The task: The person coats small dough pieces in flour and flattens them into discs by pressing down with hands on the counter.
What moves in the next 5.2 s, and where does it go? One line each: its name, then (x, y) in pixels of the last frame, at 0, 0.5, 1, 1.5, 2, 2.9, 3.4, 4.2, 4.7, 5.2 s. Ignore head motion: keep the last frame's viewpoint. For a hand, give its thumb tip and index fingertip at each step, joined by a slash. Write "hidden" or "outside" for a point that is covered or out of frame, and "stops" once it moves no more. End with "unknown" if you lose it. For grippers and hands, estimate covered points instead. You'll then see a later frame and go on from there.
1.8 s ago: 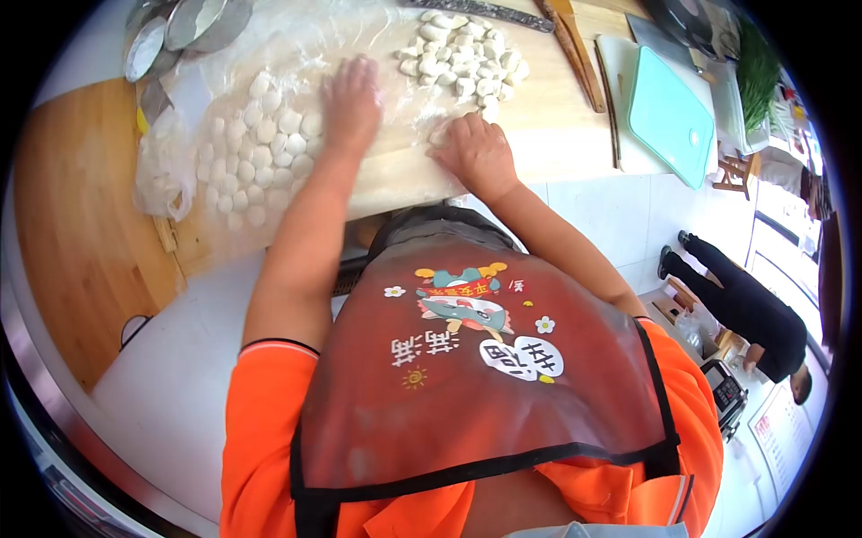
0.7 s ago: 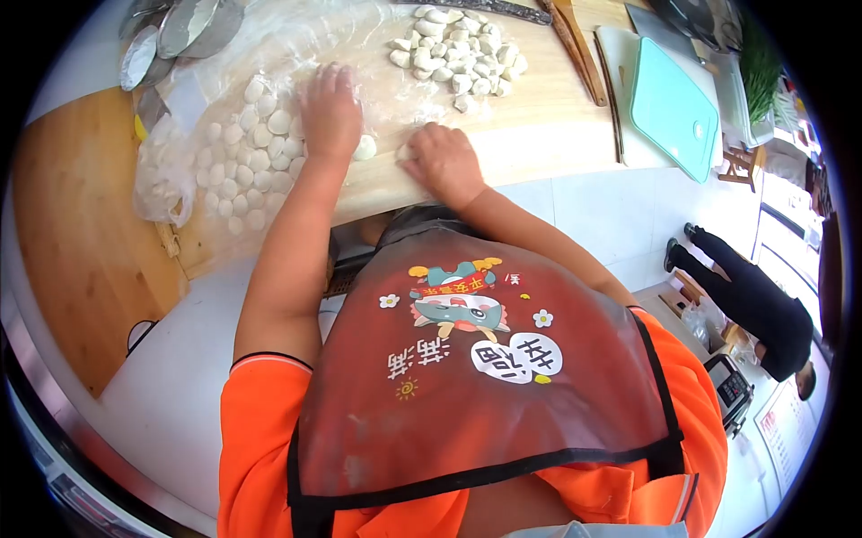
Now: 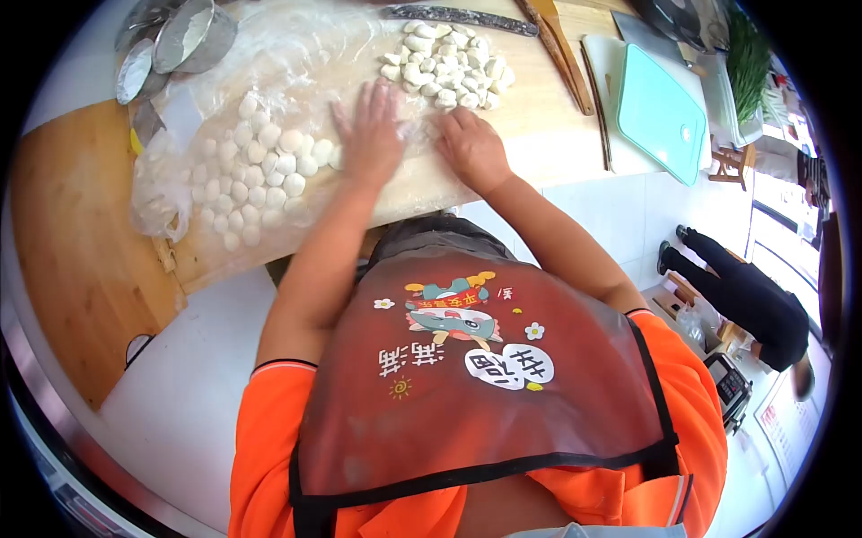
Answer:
small white dough piece: hidden hidden (425, 112) (424, 143) (387, 147) (366, 151) (354, 153) hidden hidden hidden
left hand: (403, 118)/(387, 83) (416, 129)/(386, 94) (350, 106)/(336, 83) (423, 145)/(429, 135) (386, 157)/(376, 131) (423, 109)/(390, 73) (433, 127)/(399, 90) (353, 60)/(347, 36) (353, 96)/(349, 74) (366, 152)/(357, 139)
right hand: (438, 138)/(441, 128) (455, 127)/(449, 114) (430, 128)/(438, 109) (435, 151)/(433, 132) (463, 151)/(466, 132) (446, 154)/(453, 136) (457, 161)/(456, 149) (381, 126)/(368, 90) (403, 129)/(385, 97) (380, 125)/(384, 116)

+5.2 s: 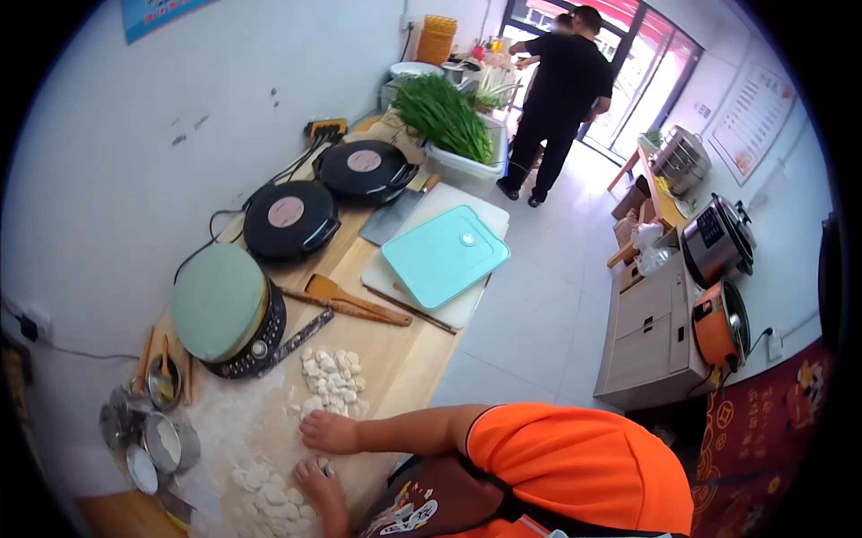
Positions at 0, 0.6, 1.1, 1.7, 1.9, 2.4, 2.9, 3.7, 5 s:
small white dough piece: hidden hidden hidden hidden hidden hidden (346, 416) (337, 434) hidden
left hand: (326, 463)/(314, 460) (333, 475)/(316, 465) (322, 449)/(293, 443) (313, 440)/(288, 429) (322, 434)/(295, 423) (296, 443)/(281, 427) (308, 459)/(284, 448) (295, 453)/(277, 440) (335, 428)/(306, 417)
right hand: (316, 446)/(314, 440) (326, 449)/(329, 444) (333, 445)/(334, 439) (344, 447)/(341, 440) (349, 441)/(346, 435) (362, 436)/(355, 431) (353, 470)/(343, 460) (337, 432)/(342, 427) (366, 424)/(357, 414)

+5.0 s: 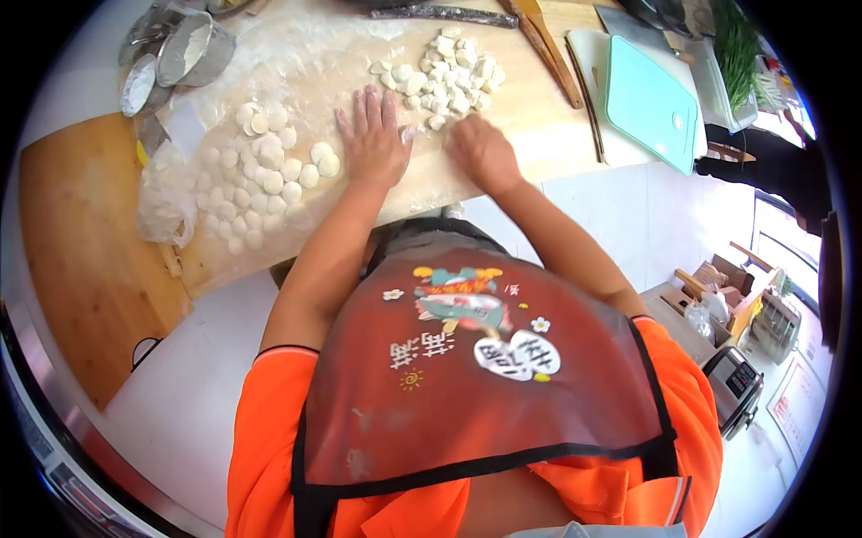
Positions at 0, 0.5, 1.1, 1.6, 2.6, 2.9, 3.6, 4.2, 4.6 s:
left hand: (408, 127)/(388, 92) (428, 138)/(394, 103) (353, 111)/(339, 85) (419, 110)/(372, 78) (369, 101)/(363, 82) (371, 109)/(370, 92) (392, 103)/(372, 72) (361, 88)/(348, 63) (410, 81)/(386, 50)
right hand: (449, 150)/(451, 132) (443, 138)/(434, 123) (385, 166)/(385, 152) (428, 58)/(445, 34) (402, 80)/(397, 67) (408, 85)/(402, 77) (423, 115)/(411, 92) (398, 124)/(398, 109) (438, 61)/(430, 48)

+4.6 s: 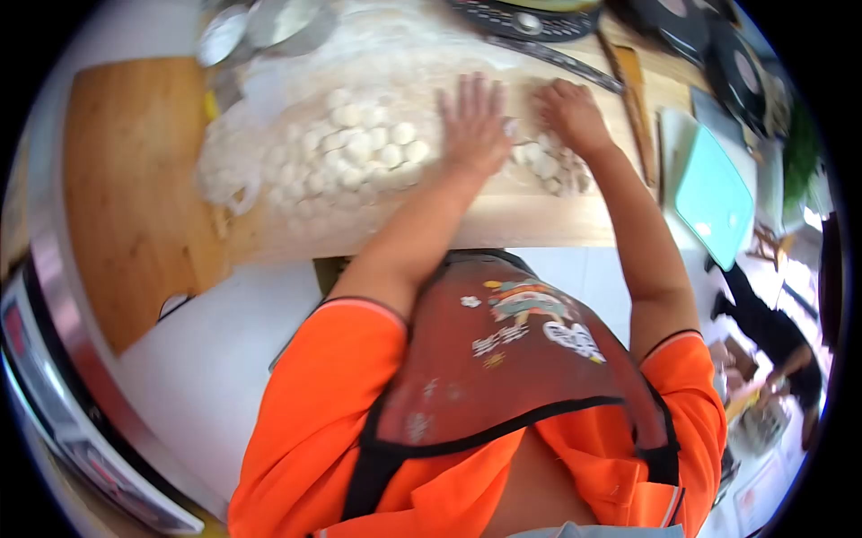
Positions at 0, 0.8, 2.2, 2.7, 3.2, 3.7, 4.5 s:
small white dough piece: hidden (534, 172) (491, 215) stops
small white dough piece: hidden hidden (496, 182) (494, 200) (486, 198) (483, 187) hidden
left hand: (511, 122)/(497, 84) (492, 141)/(480, 105) (491, 191)/(495, 174) (487, 199)/(489, 182) (485, 193)/(483, 184) (476, 209)/(477, 183) (489, 175)/(479, 164)
right hand: (541, 110)/(538, 95) (528, 166)/(526, 146) (509, 194)/(511, 181) (513, 208)/(514, 197) (514, 213)/(517, 201) (529, 225)/(531, 208) (516, 212)/(523, 200)

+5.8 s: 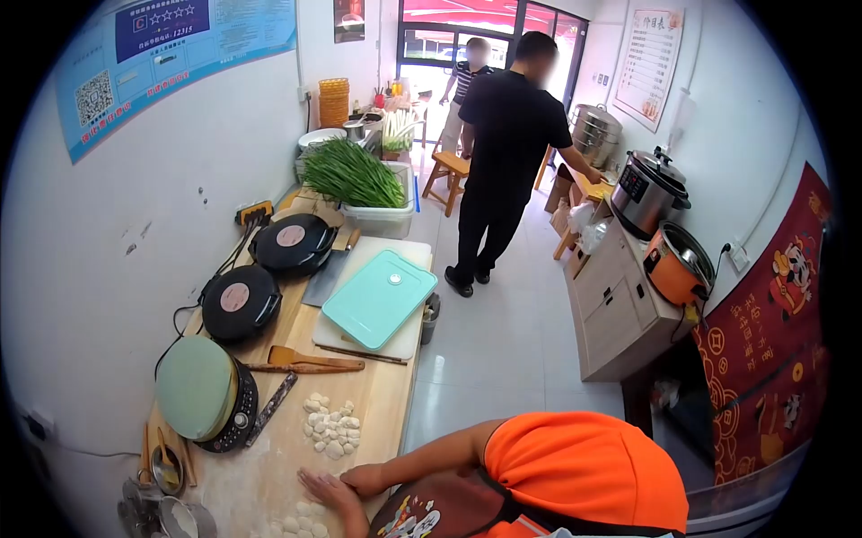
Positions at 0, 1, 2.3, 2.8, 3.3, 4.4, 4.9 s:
left hand: (327, 474)/(305, 469) (324, 450)/(300, 440) (346, 476)/(321, 470) (339, 490)/(323, 484) (328, 453)/(295, 457) (330, 478)/(317, 473) (326, 468)/(298, 470)
right hand: (354, 496)/(344, 488) (428, 397)/(427, 395) (412, 408)/(411, 406) (406, 410)/(407, 408) (408, 403)/(407, 403) (408, 419)/(409, 417) (403, 415)/(404, 414)

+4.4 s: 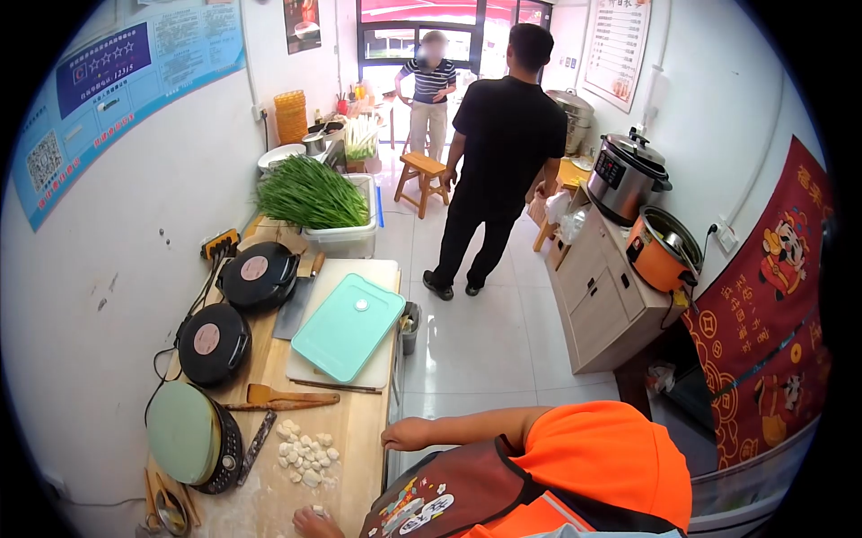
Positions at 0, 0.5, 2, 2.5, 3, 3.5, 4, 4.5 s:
small white dough piece: hidden hidden (299, 490) (301, 491) (319, 507) outside hidden hidden
small white dough piece: hidden hidden hidden hidden hidden (324, 490) (329, 514) hidden
left hand: (321, 509)/(309, 505) (316, 501)/(290, 504) (321, 516)/(295, 507) (311, 500)/(292, 488) (323, 512)/(311, 504) (308, 486)/(280, 485) (298, 497)/(274, 493) (315, 483)/(284, 485)
right hand: (388, 448)/(389, 446) (383, 445)/(385, 442) (328, 469)/(313, 466) (322, 480)/(311, 469) (309, 477)/(302, 471) (338, 488)/(325, 483) (333, 509)/(326, 504) (300, 477)/(291, 471)

